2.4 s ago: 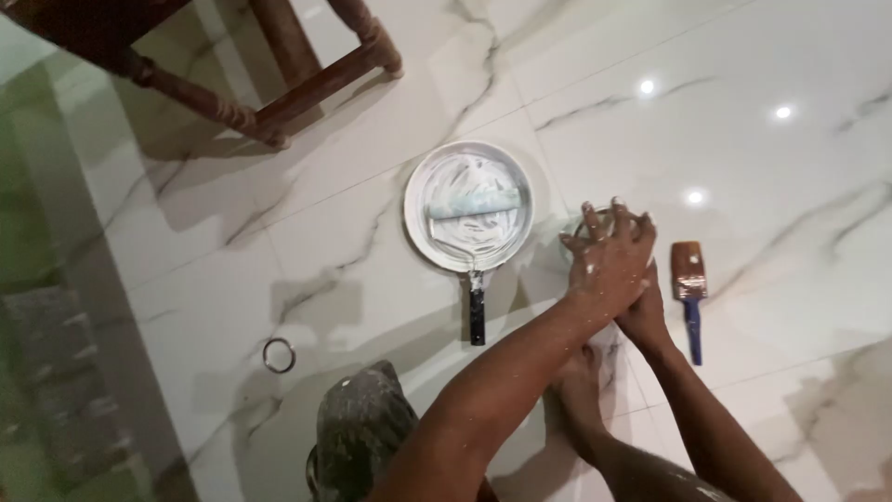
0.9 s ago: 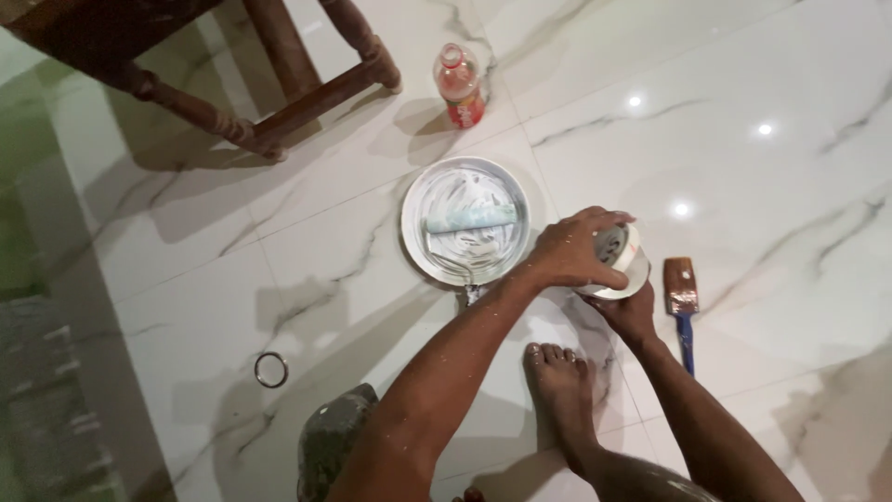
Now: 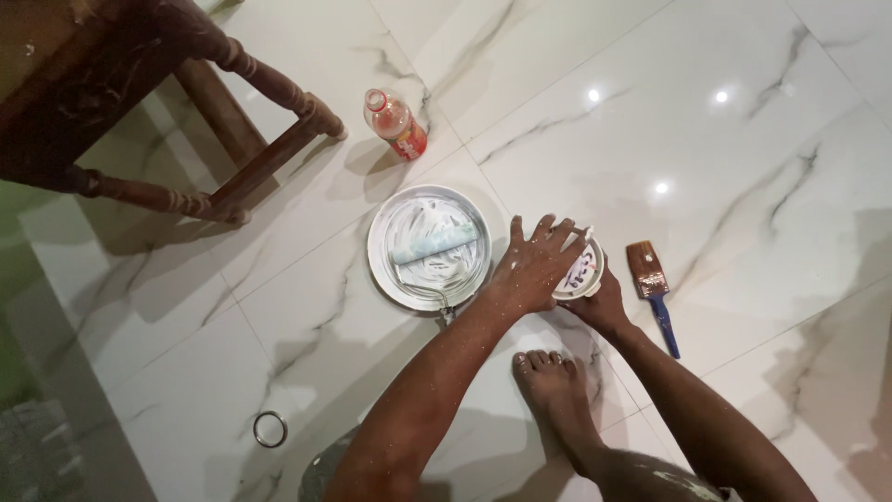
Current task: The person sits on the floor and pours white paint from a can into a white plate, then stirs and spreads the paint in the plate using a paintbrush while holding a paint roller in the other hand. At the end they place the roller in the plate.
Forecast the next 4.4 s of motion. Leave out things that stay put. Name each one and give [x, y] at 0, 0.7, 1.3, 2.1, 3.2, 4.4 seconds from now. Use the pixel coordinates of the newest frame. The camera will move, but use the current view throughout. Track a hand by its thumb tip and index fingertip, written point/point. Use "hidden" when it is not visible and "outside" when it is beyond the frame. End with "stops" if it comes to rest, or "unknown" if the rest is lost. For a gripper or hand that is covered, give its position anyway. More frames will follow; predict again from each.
green and purple paint can: [574, 276] [584, 264] [600, 246] [576, 246] [465, 204] [459, 187]
white paint can lid: [576, 265] [380, 299] stops
paint roller with black handle: [433, 244] [433, 244] [433, 244] [393, 242] [299, 267] [294, 277]
left hand: [552, 307]/[588, 230] [330, 306]/[376, 282] [425, 348]/[421, 340] [432, 346]/[426, 364] [364, 375]/[361, 387] [360, 379]/[359, 399]
right hand: [549, 297]/[583, 243] [563, 302]/[587, 261] [640, 362]/[640, 297] [551, 281]/[583, 233] [477, 238]/[431, 190] [486, 221]/[418, 179]

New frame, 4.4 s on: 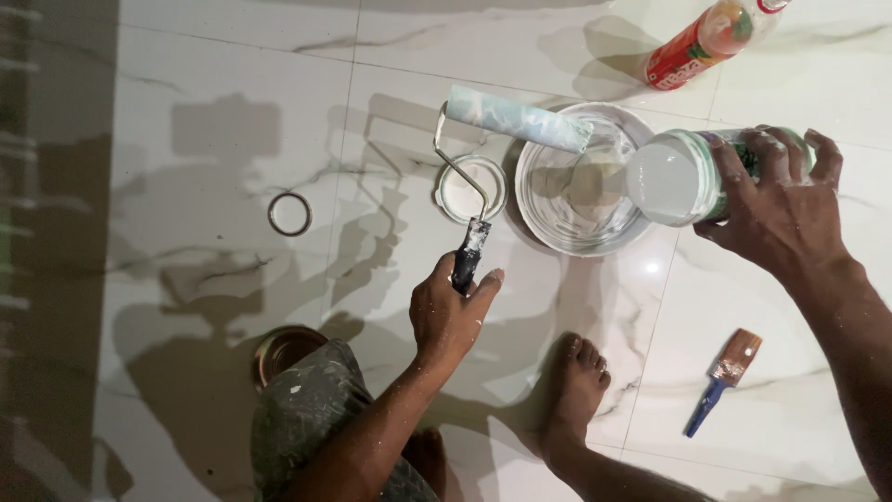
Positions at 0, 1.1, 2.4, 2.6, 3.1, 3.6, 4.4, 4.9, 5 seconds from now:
green and purple paint can: [704, 176] [699, 186] [706, 223] [696, 213] [722, 172] [768, 206] stops
white paint can lid: [470, 188] [470, 188] [470, 188] [470, 188] [470, 188] [470, 188] [470, 188] [462, 215] [461, 221]
paint roller with black handle: [519, 119] [524, 115] [540, 137] [556, 138] [623, 173] [624, 178] [483, 82] [421, 102] [420, 90]
left hand: [499, 274]/[472, 287] [504, 271]/[477, 278] [507, 277]/[483, 283] [497, 273]/[480, 266] [505, 295]/[490, 266] [514, 304]/[494, 271] [477, 262]/[458, 258] [439, 269]/[423, 270] [437, 259]/[421, 262]
right hand: [708, 231]/[715, 142] [692, 240]/[726, 153] [687, 283]/[743, 185] [682, 275]/[732, 162] [691, 236]/[756, 129] [712, 240]/[811, 209] [533, 258]/[538, 200] [460, 219]/[442, 178] [475, 265]/[452, 198]

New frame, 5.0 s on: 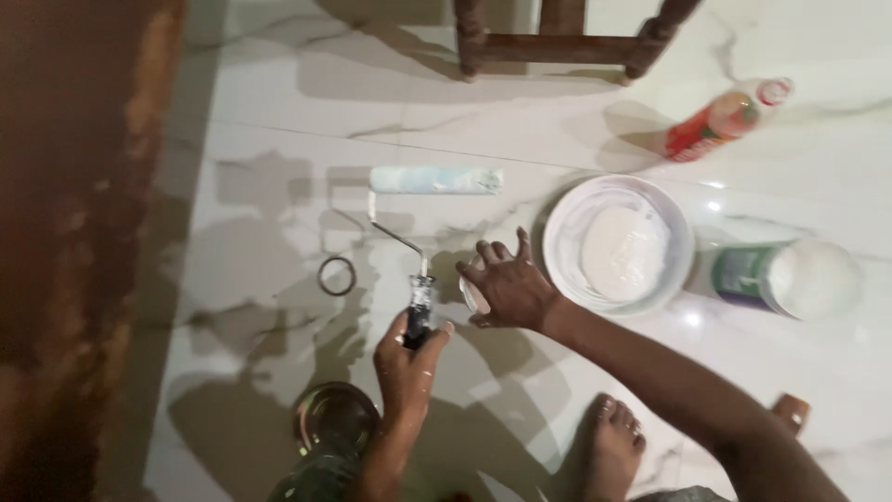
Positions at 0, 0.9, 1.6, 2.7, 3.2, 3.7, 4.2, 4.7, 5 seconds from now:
white paint can lid: [478, 286] [812, 288] outside stops
paint roller with black handle: [436, 180] [566, 199] [572, 196] [671, 242] [675, 217] [519, 178] [521, 181] [534, 183] [531, 187]
plastic bottle with red label: [722, 120] [722, 120] [722, 120] [722, 120] [722, 120] [720, 124] [727, 312] [693, 353] [691, 348]
left hand: [446, 327]/[432, 329] [535, 322]/[525, 315] [536, 318]/[523, 325] [591, 373]/[572, 354] [594, 373]/[588, 369] [508, 326]/[492, 322] [521, 329]/[500, 325] [533, 327]/[512, 324] [532, 328]/[510, 325]
right hand: [488, 330]/[467, 267] [802, 304]/[890, 272] [822, 253]/outside [653, 351]/[637, 337] [665, 360]/[665, 338] [696, 124]/[768, 89] [690, 310]/[732, 261] [656, 343]/[687, 293] [657, 339]/[688, 290]

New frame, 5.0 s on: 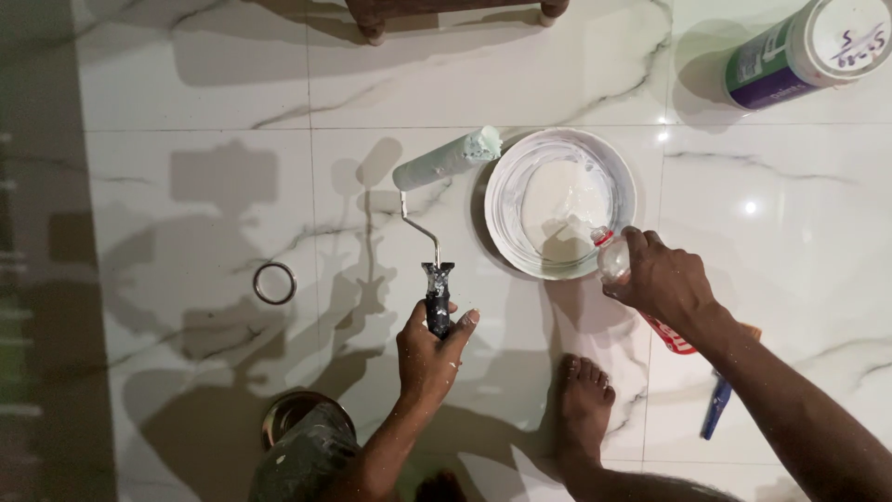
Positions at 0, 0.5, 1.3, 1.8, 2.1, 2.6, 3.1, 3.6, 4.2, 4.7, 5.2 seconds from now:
paint roller with black handle: [446, 159] [448, 159] [447, 162] [421, 127] [459, 119] [463, 138] [458, 142] [452, 147] [461, 144] [540, 141] [606, 115]
plastic bottle with red label: [643, 290] [646, 289] [720, 167] [736, 111] stops
paintbrush with blue handle: [726, 386] [726, 386] [726, 386] [726, 386] [734, 349] [734, 321] [715, 336] [800, 356] [814, 351] [828, 353] [815, 359]
left hand: [477, 314]/[455, 313] [476, 316]/[455, 315] [471, 317]/[452, 316] [467, 296]/[451, 292] [498, 300]/[483, 295] [503, 312]/[486, 308] [499, 309]/[483, 302] [491, 304]/[477, 302] [495, 293]/[482, 291] [521, 287]/[499, 276] [572, 239]/[550, 228]
right hand: [609, 288]/[632, 231] [610, 282]/[636, 228] [692, 182]/[760, 137] [738, 311]/[756, 301] [712, 385]/[695, 365] [726, 326]/[735, 321] [702, 341]/[710, 330] [787, 351]/[796, 348] [814, 347]/[808, 345] [826, 355]/[824, 361] [816, 361]/[812, 371]

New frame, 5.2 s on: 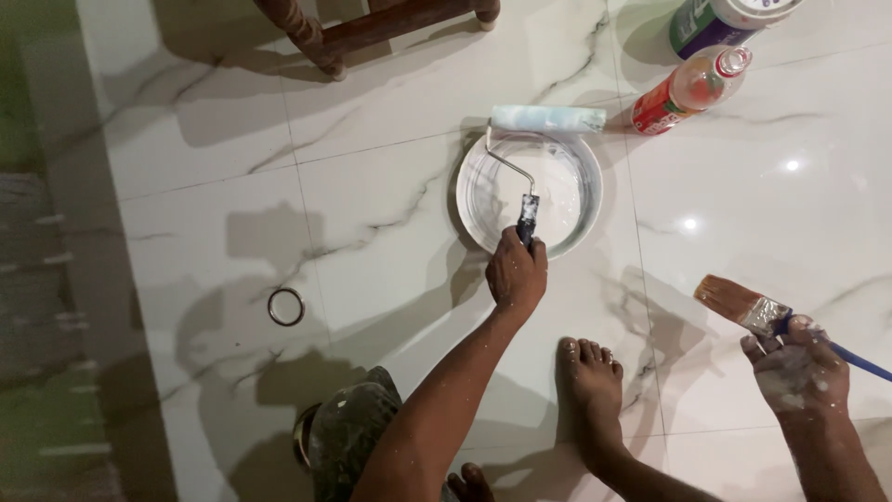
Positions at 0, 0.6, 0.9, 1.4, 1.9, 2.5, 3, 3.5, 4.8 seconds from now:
paint roller with black handle: [546, 120] [537, 150] [519, 153] [467, 179] [487, 151] [424, 155] [362, 191] [279, 245] [217, 243]
paintbrush with blue handle: [780, 322] [773, 325] [757, 320] [738, 316] [645, 318] [694, 301] hidden hidden [505, 254]
left hand: [538, 240]/[517, 233] [479, 255]/[464, 238] [482, 279]/[467, 272] [489, 330]/[473, 320] [544, 353]/[514, 325] [501, 331]/[479, 321] [435, 344]/[406, 327] [382, 387]/[361, 389] [330, 448]/[336, 449]
right hand: [805, 327]/[802, 337] [796, 327]/[791, 332] [769, 315]/[769, 326] [739, 309]/[741, 313] [669, 316]/[665, 308] [684, 312]/[688, 317] [556, 345]/[563, 334] unknown

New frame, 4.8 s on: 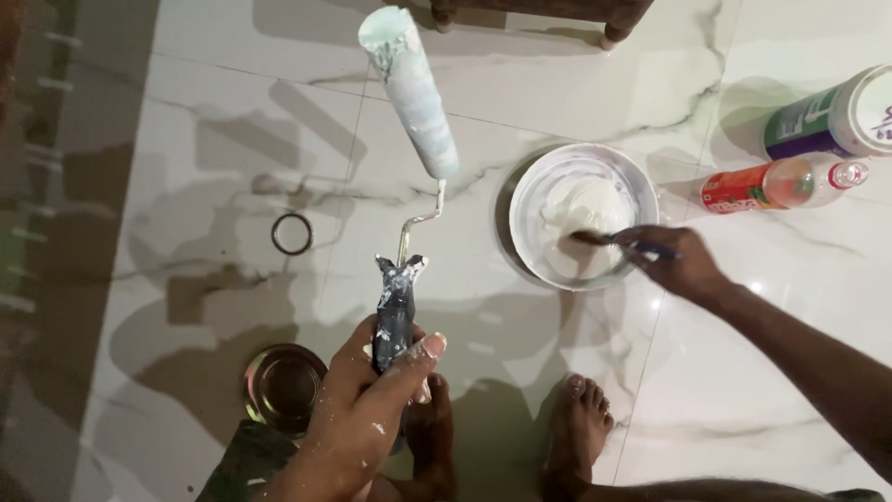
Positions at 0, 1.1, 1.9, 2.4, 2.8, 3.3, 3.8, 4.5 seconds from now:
paint roller with black handle: [411, 95] [476, 100] [505, 96] [524, 99] [549, 99] [534, 111] [565, 113] [529, 132]
paintbrush with blue handle: [622, 241] [611, 272] [619, 242] [569, 255] [576, 240] [608, 203] [612, 229] [579, 241]
left hand: [436, 348]/[429, 354] [462, 347]/[451, 355] [471, 346]/[456, 350] [475, 356]/[460, 351] [481, 360]/[466, 354] [473, 358]/[459, 351] [490, 368]/[471, 360] [474, 360]/[460, 354]
right hand: [625, 253]/[619, 234] [617, 279]/[605, 263] [615, 252]/[610, 236] [583, 266]/[560, 255] [576, 252]/[563, 239] [613, 217]/[600, 201] [607, 236]/[608, 224] [588, 246]/[578, 233]

